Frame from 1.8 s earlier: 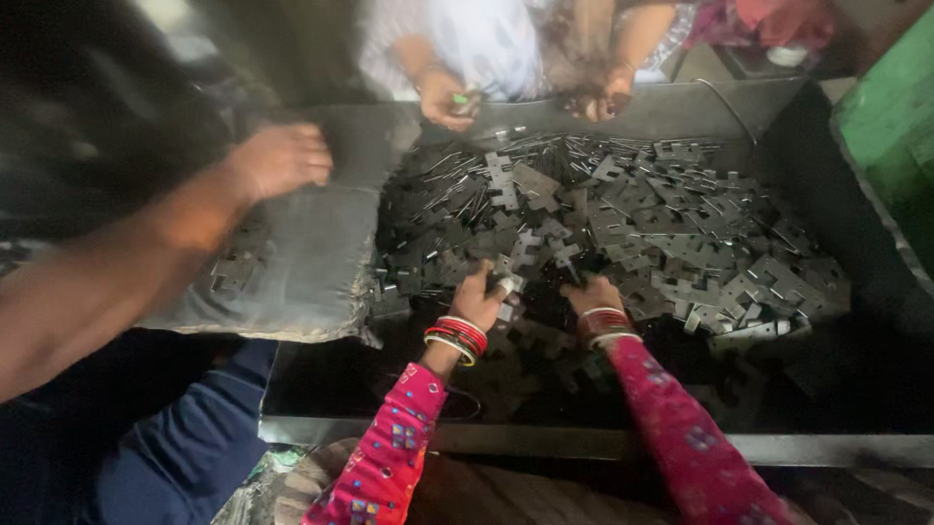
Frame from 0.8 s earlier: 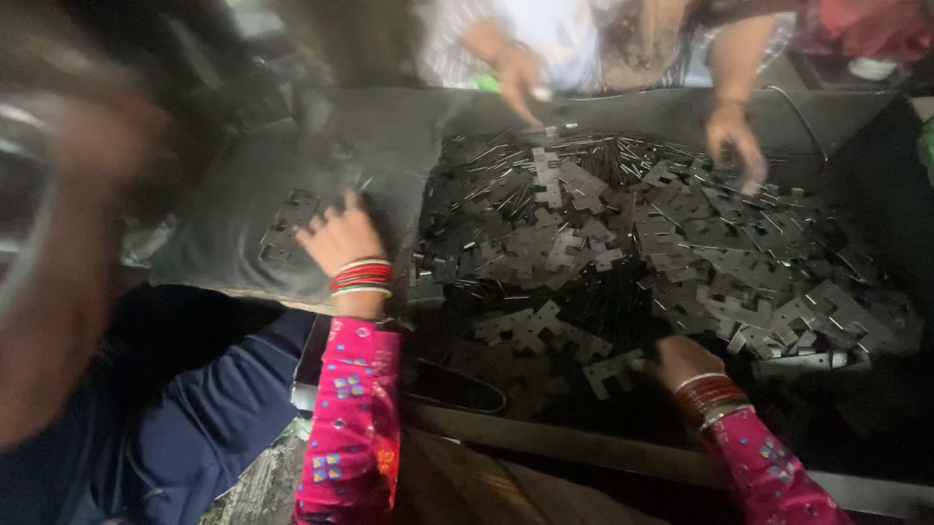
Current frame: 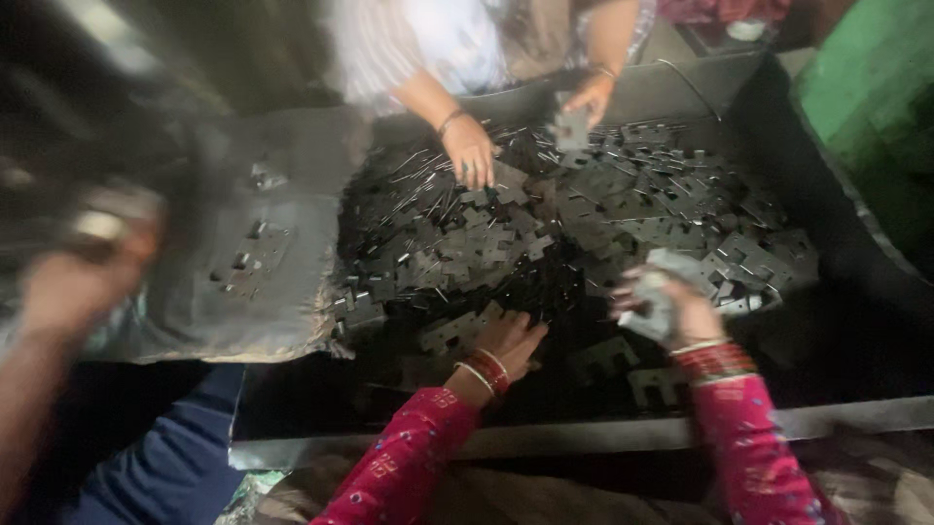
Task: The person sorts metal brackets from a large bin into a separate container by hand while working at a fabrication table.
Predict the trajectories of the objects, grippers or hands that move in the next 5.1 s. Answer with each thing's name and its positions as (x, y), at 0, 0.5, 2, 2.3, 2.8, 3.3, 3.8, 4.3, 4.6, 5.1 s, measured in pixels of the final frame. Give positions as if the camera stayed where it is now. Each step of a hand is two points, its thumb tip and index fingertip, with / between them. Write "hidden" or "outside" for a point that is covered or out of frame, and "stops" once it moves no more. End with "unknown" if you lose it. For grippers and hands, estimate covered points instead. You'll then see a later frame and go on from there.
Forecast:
slotted metal hinge plate: (660, 292) hidden (254, 257) stops
notched metal hinge plate: (460, 331) (495, 306) hidden hidden hidden hidden hidden hidden hidden hidden
slotted metal hinge plate: hidden hidden hidden (602, 305) (651, 289) hidden hidden hidden hidden (609, 305)
notched metal hinge plate: hidden hidden hidden hidden (488, 326) (479, 311) (488, 303) (471, 264) (501, 284) (507, 282)
left hand: (531, 361)/(538, 331) (488, 285)/(487, 263) (427, 280)/(416, 283) (467, 338)/(464, 337) (461, 334)/(459, 316) (470, 307)/(465, 294) (465, 289)/(458, 254) (462, 273)/(456, 260) (485, 295)/(484, 278) (501, 286)/(498, 271)
right hand: (650, 279)/(641, 273) (561, 321)/(579, 317) (574, 378)/(577, 348) (635, 316)/(640, 299) (675, 263)/(637, 270) (547, 362)/(546, 348) (538, 379)/(542, 362) (558, 335)/(569, 326) (539, 374)/(539, 356) (616, 270)/(599, 275)

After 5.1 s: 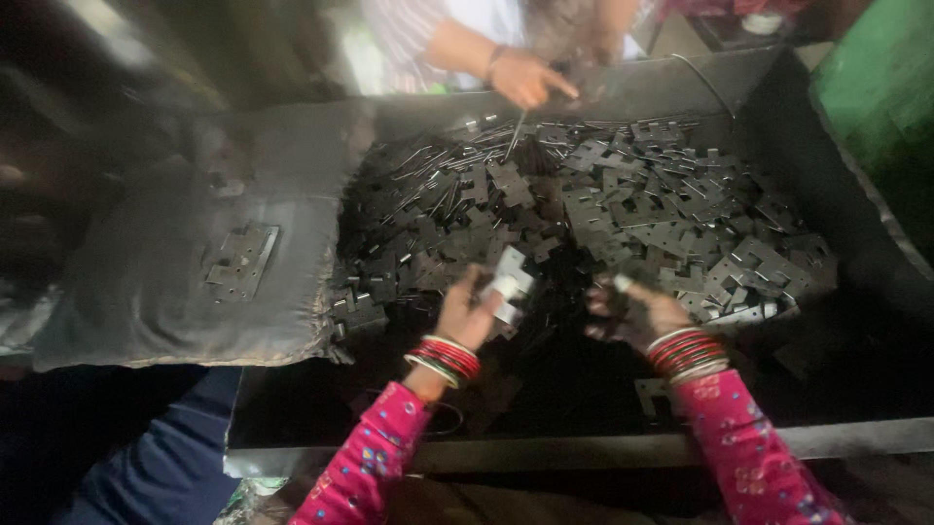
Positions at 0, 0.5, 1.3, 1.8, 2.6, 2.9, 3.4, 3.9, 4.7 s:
notched metal hinge plate: (508, 283) (525, 297) (232, 259) (230, 259) (230, 259) (230, 259) (230, 259) hidden hidden
slotted metal hinge plate: hidden hidden hidden (640, 280) (579, 295) (606, 294) hidden hidden hidden
notched metal hinge plate: hidden hidden hidden hidden (484, 273) (494, 267) (514, 289) (411, 278) (234, 258)
slotted metal hinge plate: hidden hidden hidden hidden hidden hidden hidden (611, 276) (649, 224)
left hand: (502, 288)/(499, 272) (515, 314)/(514, 292) (197, 258)/(188, 240) (491, 316)/(496, 303) (473, 273)/(476, 262) (484, 271)/(490, 256) (502, 309)/(504, 286) (482, 303)/(478, 290) (450, 300)/(445, 299)
right hand: (621, 271)/(603, 275) (589, 297)/(605, 284) (607, 305)/(607, 284) (667, 252)/(622, 257) (559, 317)/(560, 304) (607, 265)/(587, 268) (580, 311)/(593, 271) (626, 271)/(632, 260) (667, 266)/(662, 256)

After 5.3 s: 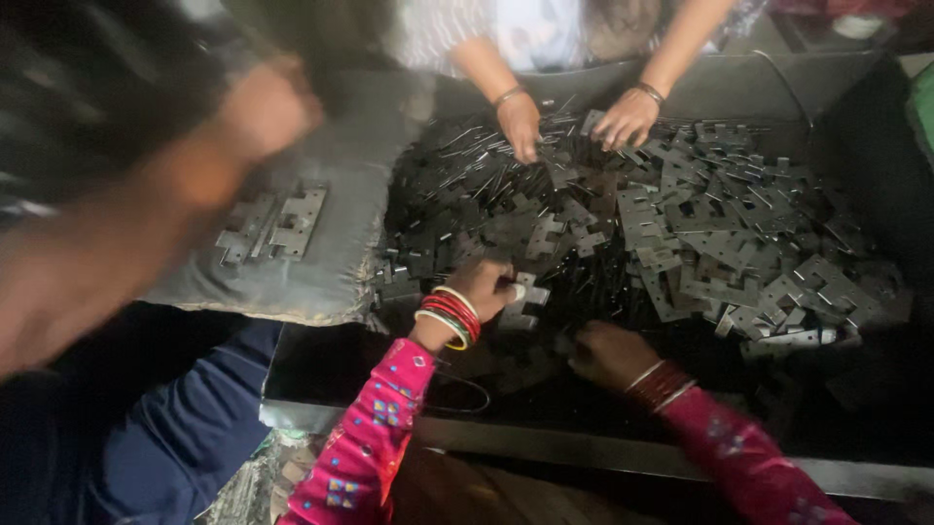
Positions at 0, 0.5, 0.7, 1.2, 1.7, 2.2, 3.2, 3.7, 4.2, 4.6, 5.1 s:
slotted metal hinge plate: (670, 280) (637, 314) hidden hidden hidden hidden hidden hidden hidden hidden hidden
notched metal hinge plate: (522, 300) (537, 286) (579, 321) (574, 306) (300, 195) (304, 218) hidden hidden hidden hidden hidden
slotted metal hinge plate: hidden hidden hidden hidden (673, 269) (738, 224) (630, 276) (663, 301) hidden hidden hidden
notched metal hinge plate: hidden hidden hidden hidden hidden hidden hidden (592, 315) (572, 304) (390, 175) (282, 228)
slotted metal hinge plate: hidden hidden hidden hidden hidden hidden hidden hidden hidden (638, 268) (633, 245)
left hand: (517, 292)/(513, 279) (535, 265)/(520, 247) (588, 330)/(572, 308) (550, 320)/(554, 292) (322, 204)/(324, 190) (542, 337)/(531, 330) (539, 364)/(532, 363) (572, 319)/(570, 327) (577, 324)/(561, 298) (380, 215)/(378, 197) (482, 265)/(475, 270)
right hand: (573, 364)/(580, 346) (644, 286)/(628, 287) (605, 298)/(586, 307) (642, 271)/(645, 251) (698, 260)/(703, 255) (754, 270)/(748, 258) (600, 282)/(619, 279) (665, 266)/(660, 269) (598, 278)/(563, 285) (627, 281)/(659, 279) (645, 257)/(649, 244)

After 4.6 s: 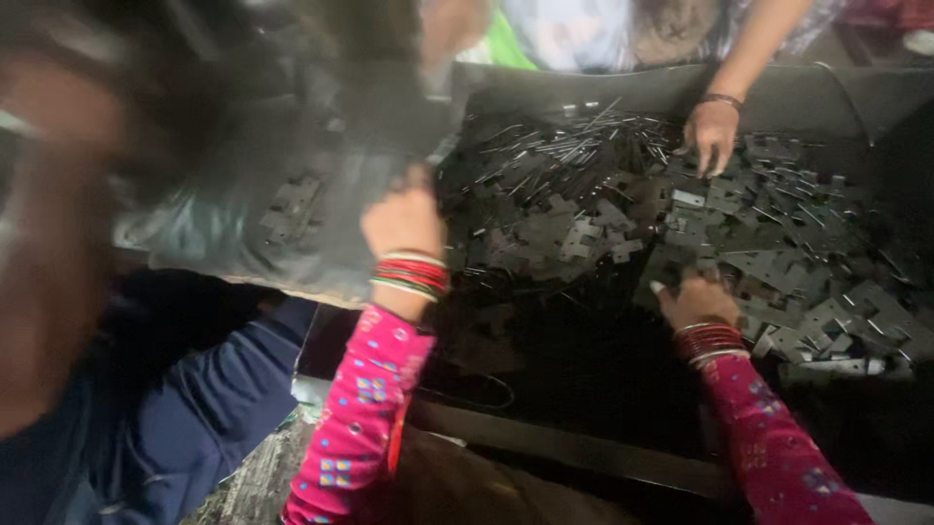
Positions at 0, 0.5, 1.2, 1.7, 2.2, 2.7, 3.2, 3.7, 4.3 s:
notched metal hinge plate: (430, 163) (325, 207) (325, 207) (325, 207) (325, 207) hidden hidden hidden hidden
slotted metal hinge plate: (668, 274) (666, 250) (671, 265) (675, 276) hidden hidden hidden hidden hidden
notched metal hinge plate: hidden hidden (524, 285) (532, 221) (565, 287) (245, 162) hidden hidden hidden
left hand: (415, 202)/(414, 184) (512, 260)/(504, 264) (513, 274)/(517, 267) (525, 240)/(503, 203) (558, 297)/(556, 289) (242, 186)/(236, 172) (531, 271)/(524, 251) (502, 345)/(498, 336) (494, 258)/(482, 237)
right hand: (655, 287)/(689, 288) (678, 263)/(683, 251) (574, 301)/(577, 293) (649, 261)/(652, 267) (610, 281)/(585, 287) (694, 315)/(728, 290) (686, 320)/(713, 297) (769, 271)/(748, 275) (535, 333)/(540, 325)

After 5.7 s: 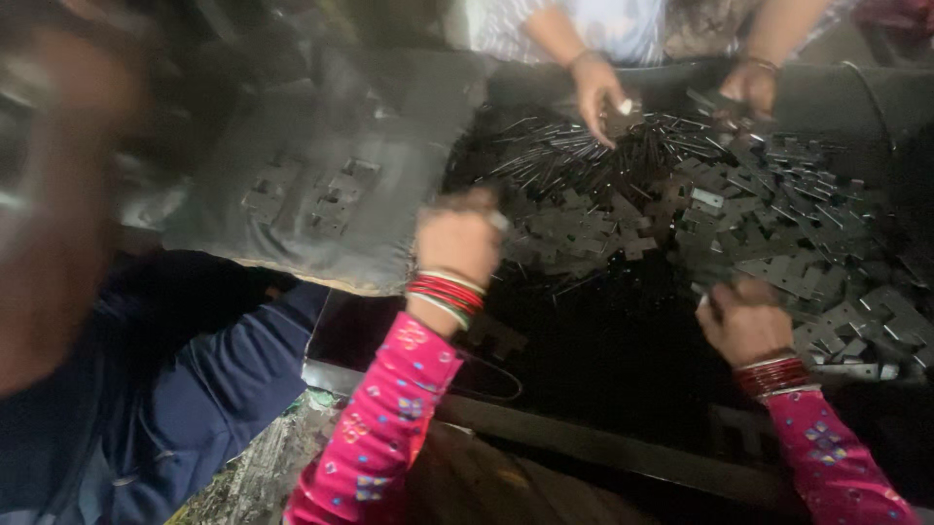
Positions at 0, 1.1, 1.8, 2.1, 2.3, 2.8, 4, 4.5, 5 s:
notched metal hinge plate: hidden (542, 261) (599, 291) (414, 149) (358, 172) (345, 189) (345, 189) hidden hidden
slotted metal hinge plate: hidden hidden hidden hidden hidden (784, 245) (656, 299) hidden hidden
notched metal hinge plate: hidden hidden hidden hidden hidden hidden (594, 256) (558, 216) (364, 174)
left hand: (490, 231)/(481, 226) (531, 246)/(528, 225) (599, 310)/(588, 300) (411, 184)/(404, 167) (357, 177)/(349, 153) (461, 250)/(459, 248) (588, 278)/(575, 249) (544, 239)/(540, 211) (365, 177)/(355, 162)
right hand: (706, 306)/(721, 298) (589, 327)/(587, 311) (624, 302)/(612, 285) (733, 305)/(733, 293) (719, 311)/(724, 296) (832, 295)/(803, 267) (675, 271)/(660, 272) (691, 311)/(707, 285) (714, 298)/(718, 277)

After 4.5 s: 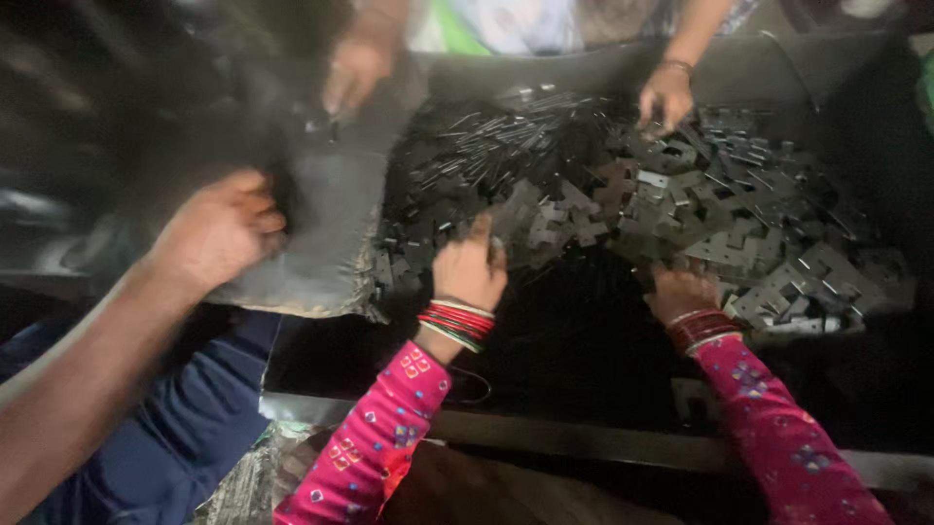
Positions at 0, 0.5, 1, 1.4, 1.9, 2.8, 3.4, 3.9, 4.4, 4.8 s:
notched metal hinge plate: (508, 222) (309, 199) (291, 213) (291, 213) (291, 213) (291, 213) hidden hidden hidden hidden
slotted metal hinge plate: hidden (669, 289) (787, 258) (573, 281) (623, 241) hidden hidden hidden hidden hidden
notched metal hinge plate: hidden hidden hidden hidden (487, 212) (422, 164) (277, 154) hidden hidden hidden
notched metal hinge plate: hidden hidden hidden hidden hidden hidden hidden (509, 231) (517, 225) (565, 217)
left hand: (498, 245)/(490, 218) (310, 202)/(298, 188) (472, 272)/(471, 277) (466, 250)/(470, 227) (474, 202)/(480, 200) (425, 203)/(421, 175) (319, 171)/(303, 156) (498, 262)/(503, 247) (498, 224)/(490, 200) (538, 239)/(532, 207)
right hand: (650, 298)/(661, 271) (667, 284)/(669, 263) (788, 260)/(787, 239) (549, 292)/(559, 272) (599, 243)/(607, 235) (629, 290)/(645, 259) (698, 258)/(691, 256) (653, 255)/(642, 249) (574, 281)/(564, 268) (665, 234)/(652, 234)

